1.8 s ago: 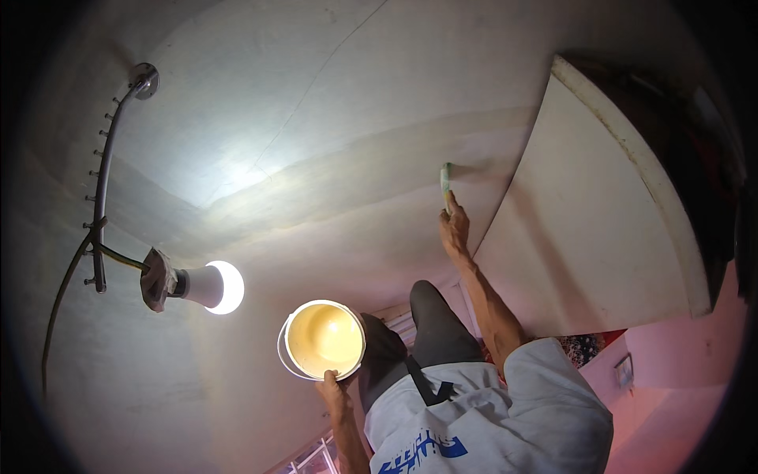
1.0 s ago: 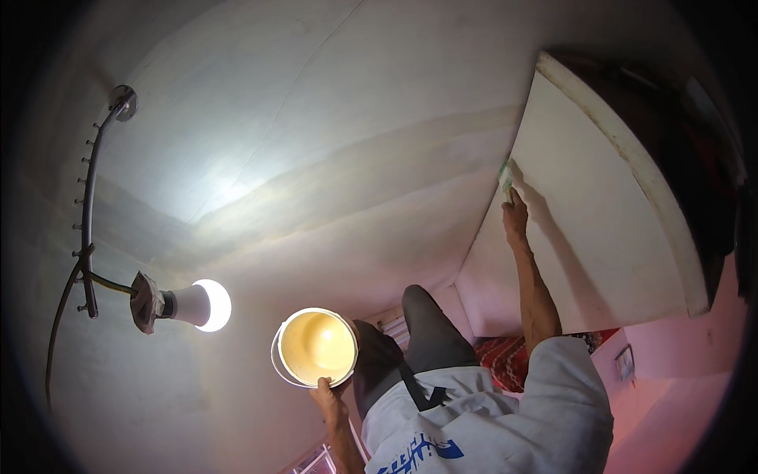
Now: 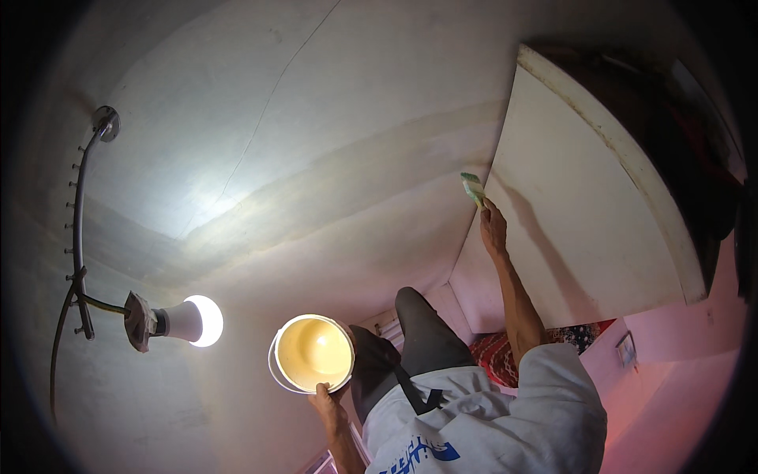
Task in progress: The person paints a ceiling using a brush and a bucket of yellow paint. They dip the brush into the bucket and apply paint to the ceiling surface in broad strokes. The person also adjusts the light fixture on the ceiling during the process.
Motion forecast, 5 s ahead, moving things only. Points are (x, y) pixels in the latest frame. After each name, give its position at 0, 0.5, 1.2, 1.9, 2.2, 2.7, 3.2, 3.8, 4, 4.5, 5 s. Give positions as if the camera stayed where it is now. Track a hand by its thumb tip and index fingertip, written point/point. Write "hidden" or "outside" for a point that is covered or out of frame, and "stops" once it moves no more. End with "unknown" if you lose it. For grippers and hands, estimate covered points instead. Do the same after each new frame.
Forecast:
yellow paint bucket with white handle: (314, 354) (313, 356) (316, 352) (319, 348) (316, 352) (317, 352) (318, 353) (317, 351) (319, 351) (342, 330) (349, 331)
green and yellow paintbrush: (477, 196) (483, 172) (491, 172) (490, 172) (484, 181) (434, 191) (457, 189) (340, 235) (335, 254) (333, 328) (342, 323)
left hand: (325, 384)/(321, 370) (324, 385)/(320, 373) (326, 383)/(323, 372) (327, 378)/(327, 367) (326, 382)/(329, 373) (326, 383)/(324, 370) (328, 384)/(323, 371) (326, 382)/(323, 371) (329, 382)/(324, 369) (348, 362)/(339, 349) (352, 363)/(337, 350)
right hand: (484, 209)/(485, 199) (471, 193)/(487, 180) (481, 187)/(492, 169) (485, 187)/(489, 171) (479, 197)/(486, 181) (432, 214)/(438, 192) (465, 206)/(459, 188) (355, 257)/(350, 234) (350, 268)/(344, 252) (346, 328)/(344, 326) (354, 323)/(353, 319)

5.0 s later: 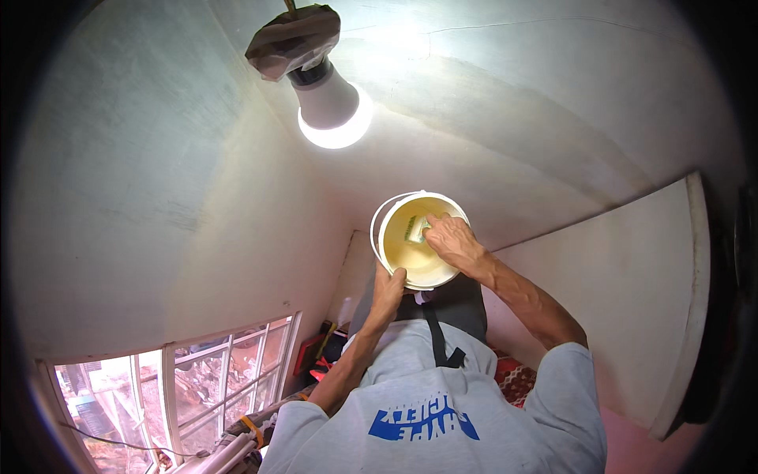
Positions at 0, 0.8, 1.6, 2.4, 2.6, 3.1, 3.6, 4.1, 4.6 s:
yellow paint bucket with white handle: (422, 241) (406, 237) (396, 235) stops
green and yellow paintbrush: (424, 229) (485, 235) (599, 202) (614, 209) (590, 186) (625, 209) (572, 173) (615, 206) (578, 195)
left hand: (402, 270)/(394, 248) (391, 271)/(393, 255) (382, 269)/(384, 255) stops
right hand: (436, 238)/(435, 233) (497, 261)/(489, 242) (591, 217)/(603, 208) (608, 222)/(617, 211) (583, 202)/(592, 191) (622, 228)/(626, 212) (570, 197)/(577, 181) (608, 223)/(617, 212) (579, 214)/(586, 200)

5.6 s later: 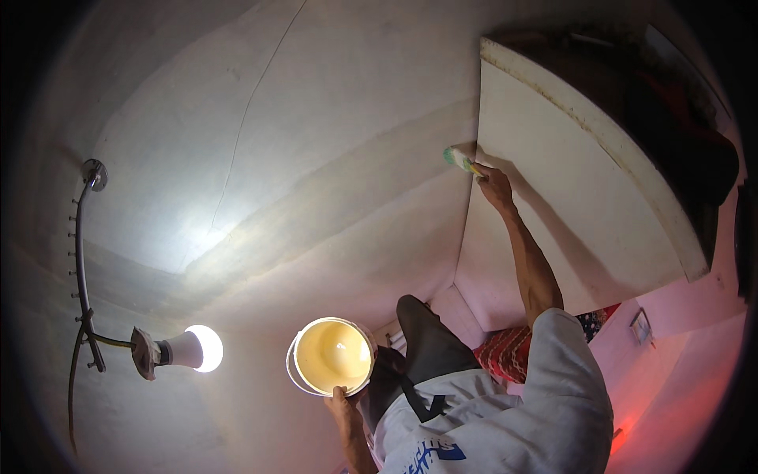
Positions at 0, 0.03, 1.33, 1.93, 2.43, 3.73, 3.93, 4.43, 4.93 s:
green and yellow paintbrush: (465, 164) (468, 162) (469, 154) (474, 140) (464, 144) (468, 165) (459, 159) (451, 152) (448, 160)
right hand: (480, 180)/(474, 164) (483, 178)/(478, 162) (463, 166)/(462, 157) (466, 152)/(474, 135) (467, 162)/(470, 145) (466, 180)/(471, 166) (454, 178)/(459, 164) (450, 172)/(455, 158) (450, 180)/(455, 163)

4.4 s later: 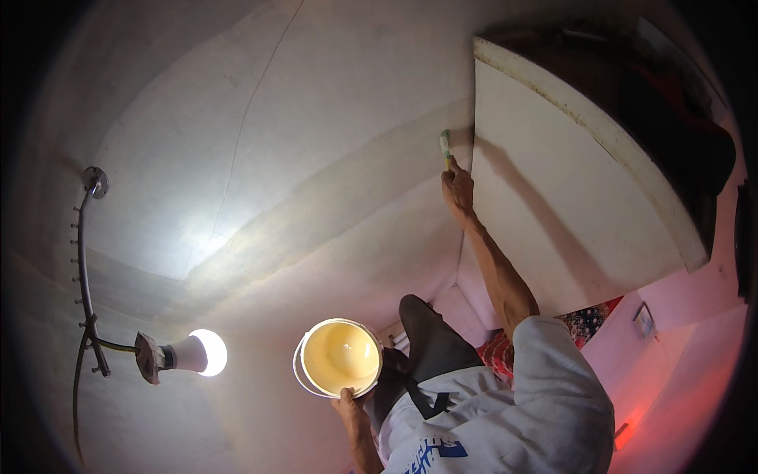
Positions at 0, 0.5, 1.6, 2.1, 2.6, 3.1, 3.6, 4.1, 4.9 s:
green and yellow paintbrush: (447, 154) (444, 161) (466, 155) (467, 174) (473, 155) (467, 152) (469, 156) (474, 123) (470, 132)
right hand: (446, 174)/(450, 160) (447, 181)/(451, 165) (459, 168)/(468, 155) (469, 185)/(471, 173) (468, 167)/(470, 156) (462, 166)/(472, 156) (464, 169)/(470, 157) (479, 142)/(479, 128) (461, 151)/(462, 134)

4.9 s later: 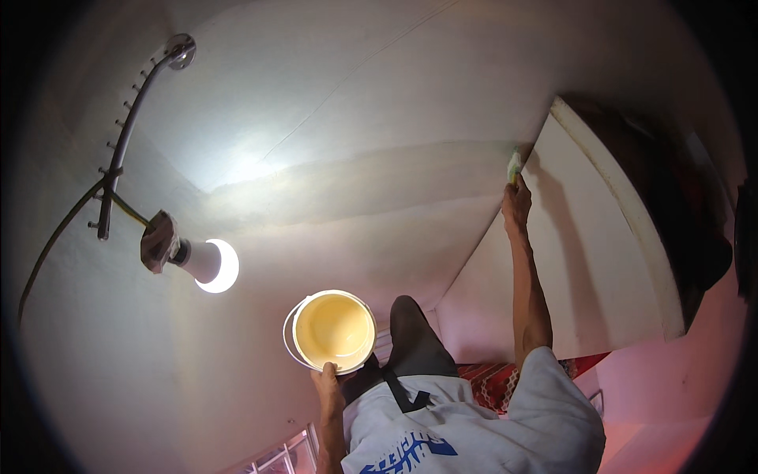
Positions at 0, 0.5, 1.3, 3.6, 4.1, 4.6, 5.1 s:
yellow paint bucket with white handle: (334, 332) (334, 332) (346, 322) (358, 304) (358, 290) (357, 292) (345, 270)
green and yellow paintbrush: (514, 173) (354, 217) (430, 274) (386, 266) (385, 260) (382, 245) (400, 217)
left hand: (330, 366)/(330, 356) (330, 365)/(328, 353) (342, 354)/(335, 341) (341, 297)/(339, 285) (336, 295)/(332, 281) (348, 322)/(344, 309) (331, 302)/(323, 290)
right hand: (501, 186)/(506, 172) (368, 239)/(366, 214) (425, 314)/(432, 273) (391, 258)/(389, 258) (382, 257)/(384, 253) (404, 216)/(391, 235) (414, 194)/(413, 209)

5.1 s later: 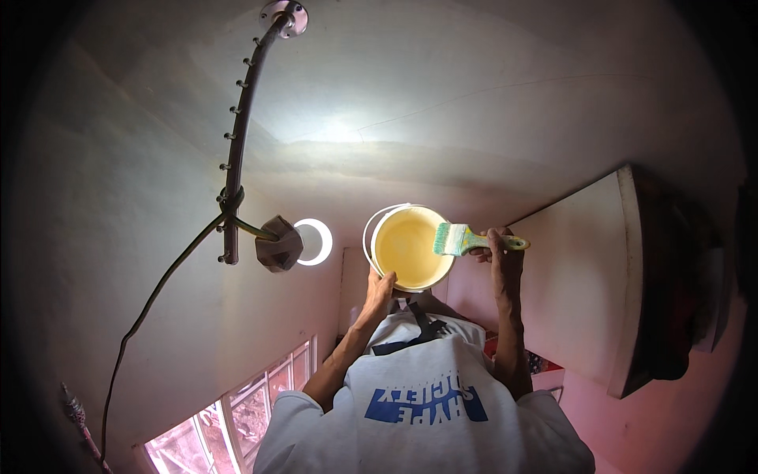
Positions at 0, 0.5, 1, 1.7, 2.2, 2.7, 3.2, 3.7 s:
green and yellow paintbrush: (474, 241) (435, 252) (413, 258) (407, 248) (398, 242) (397, 244) (400, 242) (407, 239)
right hand: (491, 230)/(485, 235) (437, 252)/(441, 244) (411, 253)/(417, 241) (634, 241)/(646, 235) (640, 241)/(662, 244) (631, 241)/(659, 223) (636, 246)/(655, 229) (633, 244)/(648, 236)

